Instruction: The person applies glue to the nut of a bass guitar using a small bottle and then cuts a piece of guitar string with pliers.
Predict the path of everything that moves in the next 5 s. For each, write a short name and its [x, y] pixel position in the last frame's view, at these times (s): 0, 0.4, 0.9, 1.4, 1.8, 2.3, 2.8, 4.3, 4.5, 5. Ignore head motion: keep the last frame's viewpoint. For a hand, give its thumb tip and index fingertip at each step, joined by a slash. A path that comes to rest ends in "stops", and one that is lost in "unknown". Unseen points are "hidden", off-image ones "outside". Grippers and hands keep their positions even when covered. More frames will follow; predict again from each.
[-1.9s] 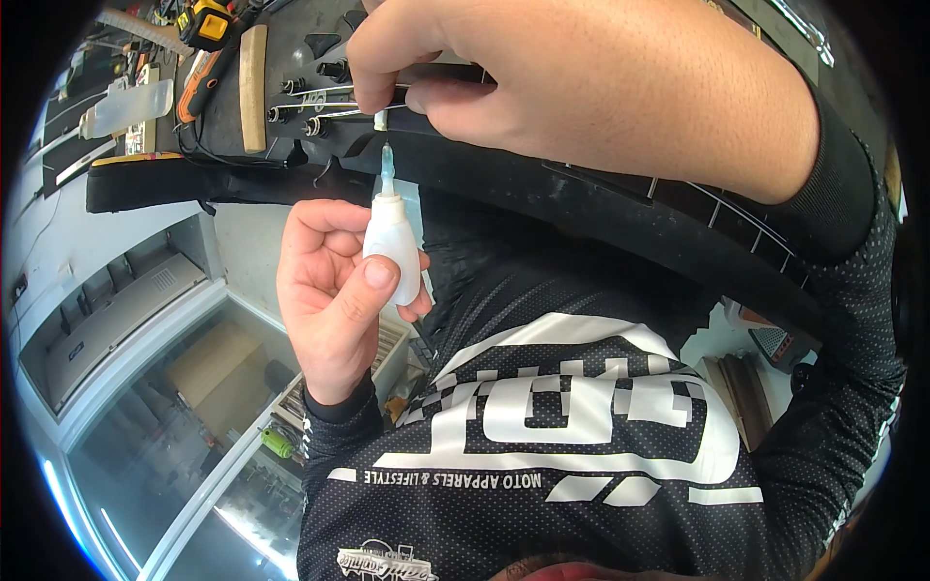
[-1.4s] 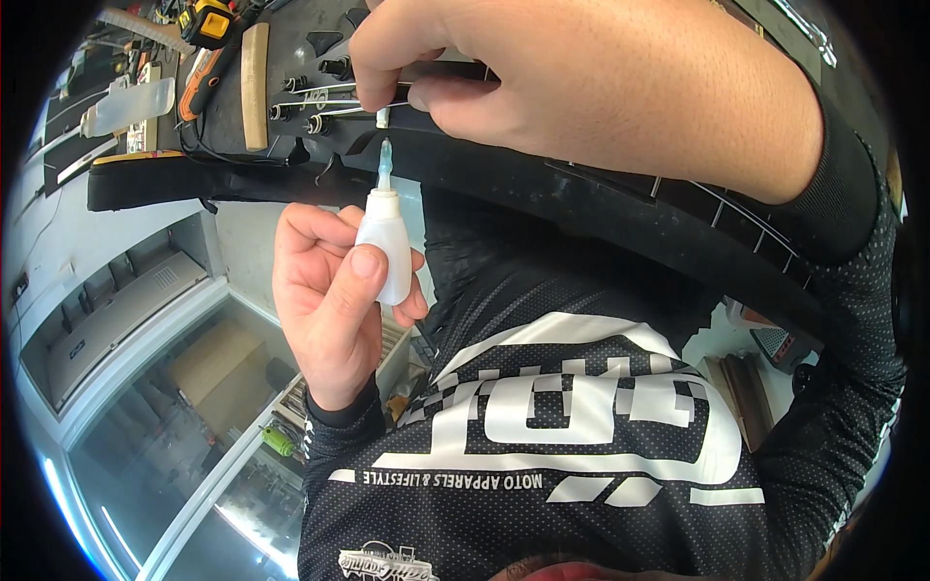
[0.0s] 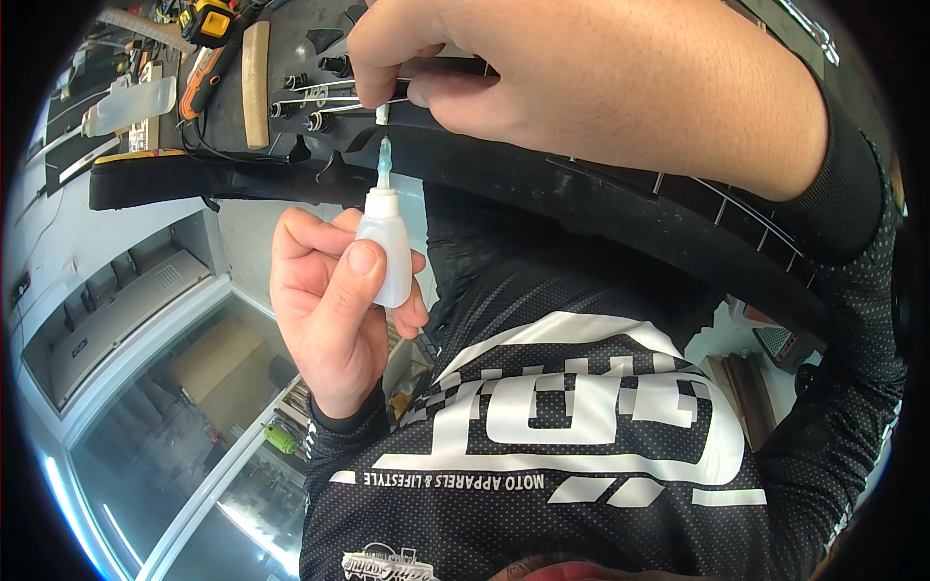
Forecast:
small white glue bottle with needle tip: hidden [382, 242] [381, 241] [381, 242] [363, 267] [441, 247] [477, 225] hidden hidden [478, 252]
sunburst bass guitar: [719, 200] [719, 200] [719, 200] [719, 200] [719, 200] [719, 200] [719, 200] [782, 270] [783, 260] [774, 249]
right hand: [459, 120]/[434, 108] [455, 121]/[431, 110] [455, 121]/[429, 109] [454, 114]/[427, 102] [448, 98]/[420, 84] [460, 107]/[409, 90] [486, 100]/[430, 81] [653, 313]/[623, 291] [655, 291]/[630, 273] [630, 334]/[605, 316]

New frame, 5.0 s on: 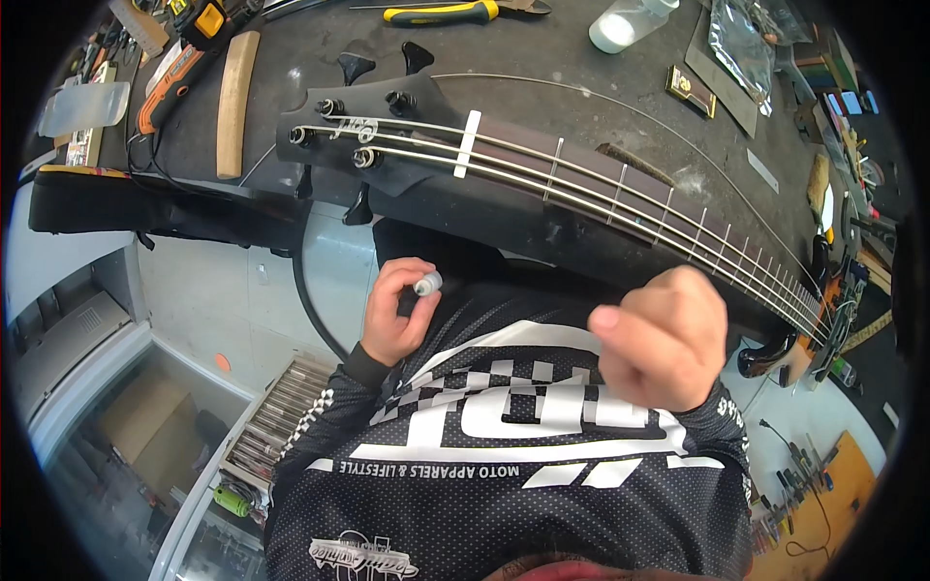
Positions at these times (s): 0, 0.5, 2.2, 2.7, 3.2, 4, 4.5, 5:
small white glue bottle with needle tip: [429, 283] [451, 285] [454, 286] [452, 285] [449, 303] [450, 273] [449, 263] [433, 242]
sunburst bass guitar: [695, 240] [728, 255] [723, 250] [722, 249] [723, 247] [722, 234] [729, 230] [727, 220]
left hand: [434, 291]/[420, 269] [458, 316]/[417, 253] [457, 299]/[402, 278] [456, 299]/[401, 282] [455, 330]/[402, 298] [454, 292]/[410, 246] [452, 282]/[411, 234] [435, 255]/[425, 220]
right hand: [594, 322]/[588, 300] [555, 165]/[589, 148] [536, 168]/[577, 158] [535, 166]/[576, 157] [536, 166]/[579, 156] [550, 141]/[588, 137] [556, 127]/[594, 128] [547, 115]/[587, 118]

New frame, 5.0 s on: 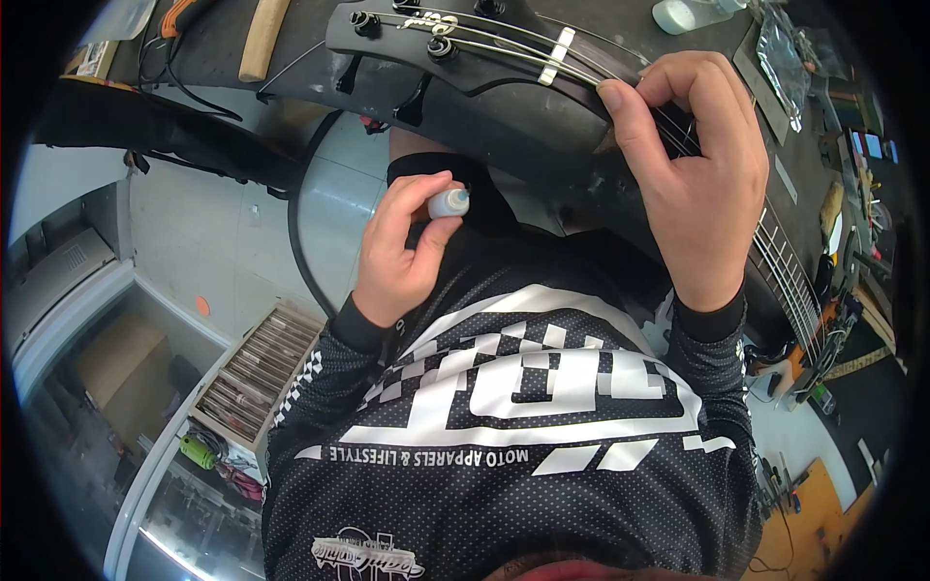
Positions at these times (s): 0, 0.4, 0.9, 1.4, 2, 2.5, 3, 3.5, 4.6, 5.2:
small white glue bottle with needle tip: [449, 202] [443, 200] [444, 188] [437, 180] hidden hidden hidden hidden hidden [381, 197]
sunburst bass guitar: [766, 240] [768, 241] [769, 239] [765, 218] [706, 182] [688, 247] [675, 301] [663, 345] [638, 328] [721, 216]
left hand: [449, 216]/[445, 177] [445, 209]/[437, 194] [444, 196]/[432, 181] [439, 188]/[424, 170] [425, 197]/[416, 179] [411, 218]/[398, 197] [394, 272]/[393, 269] [373, 300]/[372, 300] [366, 281]/[362, 264] [384, 205]/[372, 195]
right hand: [613, 88]/[655, 101] [619, 85]/[656, 100] [620, 81]/[658, 96] [634, 58]/[647, 38] [587, 245]/[594, 238] [580, 273]/[592, 277] [560, 325]/[575, 328] [551, 346]/[563, 344] [552, 346]/[558, 338] [643, 233]/[636, 199]

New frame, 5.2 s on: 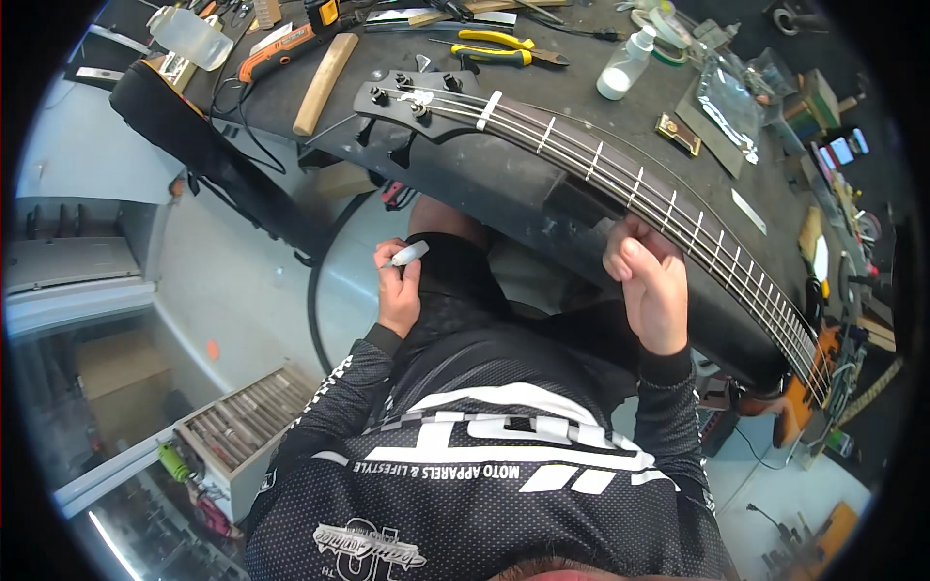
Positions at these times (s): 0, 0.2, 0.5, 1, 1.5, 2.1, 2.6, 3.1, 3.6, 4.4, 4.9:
small white glue bottle with needle tip: [410, 254] [418, 264] [419, 275] [420, 274] [420, 275] [421, 276] [422, 276] [421, 276] [422, 275] [425, 268] [426, 262]
sunburst bass guitar: [692, 232] [740, 200] [827, 176] [867, 189] [880, 198] [875, 187] [868, 184] [861, 179] [861, 179] [858, 247] [851, 277]
left hand: [412, 262]/[403, 252] [422, 270]/[413, 260] [424, 279]/[415, 270] [427, 277]/[417, 268] [426, 278]/[416, 270] [426, 280]/[417, 270] [426, 280]/[418, 272] [428, 279]/[418, 271] [429, 280]/[419, 270] [434, 276]/[424, 264] [435, 271]/[424, 259]
right hand: [624, 247]/[618, 227] [683, 246]/[682, 222] [805, 290]/[806, 236] [855, 327]/[860, 259] [866, 341]/[876, 283] [862, 336]/[871, 279] [847, 334]/[862, 257] [838, 327]/[856, 261] [827, 334]/[855, 261] [814, 381]/[836, 339] [803, 396]/[824, 370]

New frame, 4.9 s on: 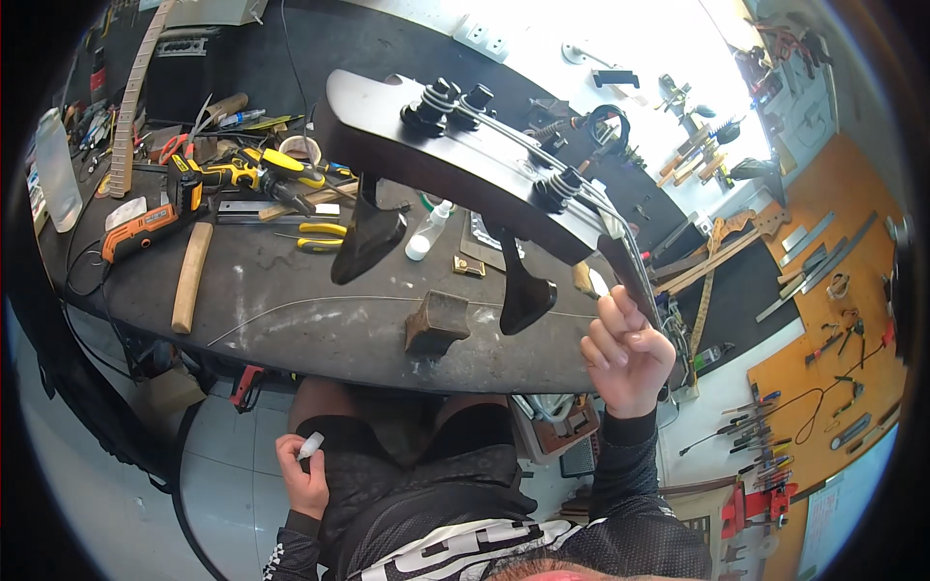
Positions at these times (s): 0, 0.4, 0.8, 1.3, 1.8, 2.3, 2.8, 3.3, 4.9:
small white glue bottle with needle tip: [310, 446] [312, 443] [310, 446] [303, 463] [497, 215] [528, 259] [523, 261] [543, 263] [543, 263]
sunburst bass guitar: [629, 273] [634, 280] [641, 284] [528, 319] [471, 348] [492, 344] stops
loose metal bass string: [480, 304] [480, 304] [480, 304] [480, 304] [480, 304] [480, 304] [480, 304] [516, 306] [265, 233]
left hand: [317, 453]/[303, 446] [319, 451]/[305, 444] [318, 455]/[304, 445] [310, 469]/[295, 459] [488, 232]/[474, 188] [521, 263]/[517, 252] [517, 270]/[522, 252] [493, 238]/[518, 202] [243, 229]/[247, 223]
right hand: [635, 337]/[637, 320] [634, 340]/[638, 326] [638, 345]/[641, 329] [530, 357]/[524, 342] [453, 371]/[430, 360] [503, 424]/[492, 412] [644, 336]/[643, 328] [633, 329]/[636, 330] [288, 227]/[293, 234]

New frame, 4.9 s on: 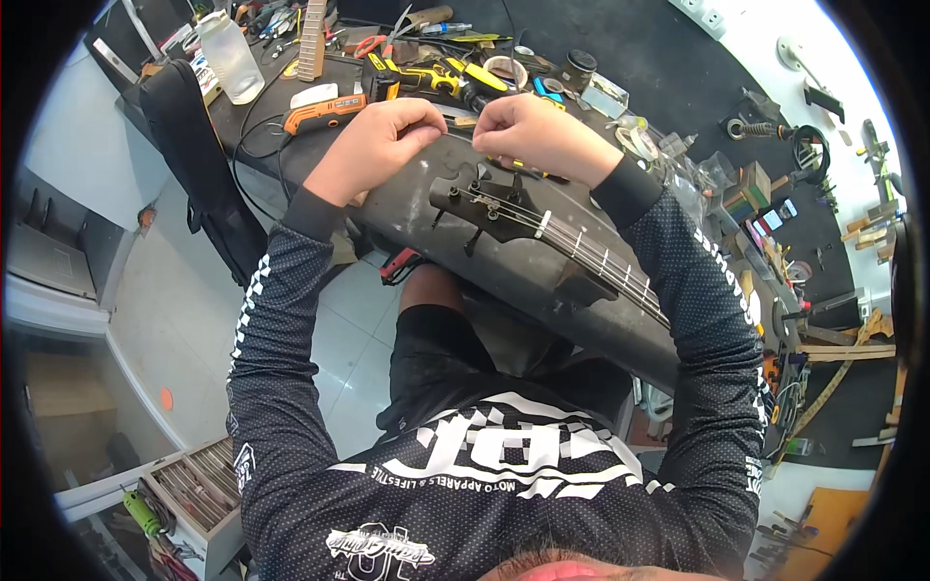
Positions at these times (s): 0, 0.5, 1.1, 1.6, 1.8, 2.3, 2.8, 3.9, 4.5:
loose metal bass string: [459, 137] [454, 154] [455, 158] [443, 154] [434, 160] [448, 270] [462, 289] [450, 321] [485, 315]
yellow-handled cutting pliers: [530, 160] [530, 160] [530, 160] [530, 160] [530, 160] [530, 160] [530, 160] [530, 160] [551, 128]
left hand: [435, 133]/[440, 127] [426, 145]/[428, 140] [444, 156]/[446, 148] [439, 153]/[442, 146] [425, 164]/[425, 157] [428, 297]/[426, 298] [516, 330]/[518, 335] [558, 245]/[554, 234] [537, 139]/[553, 129]
right hand: [480, 141]/[483, 148] [477, 162]/[481, 165] [480, 162]/[477, 165] [479, 162]/[463, 160] [475, 186]/[456, 170] [461, 344]/[451, 311] [535, 362]/[531, 340] [566, 371]/[563, 367] [603, 373]/[600, 378]

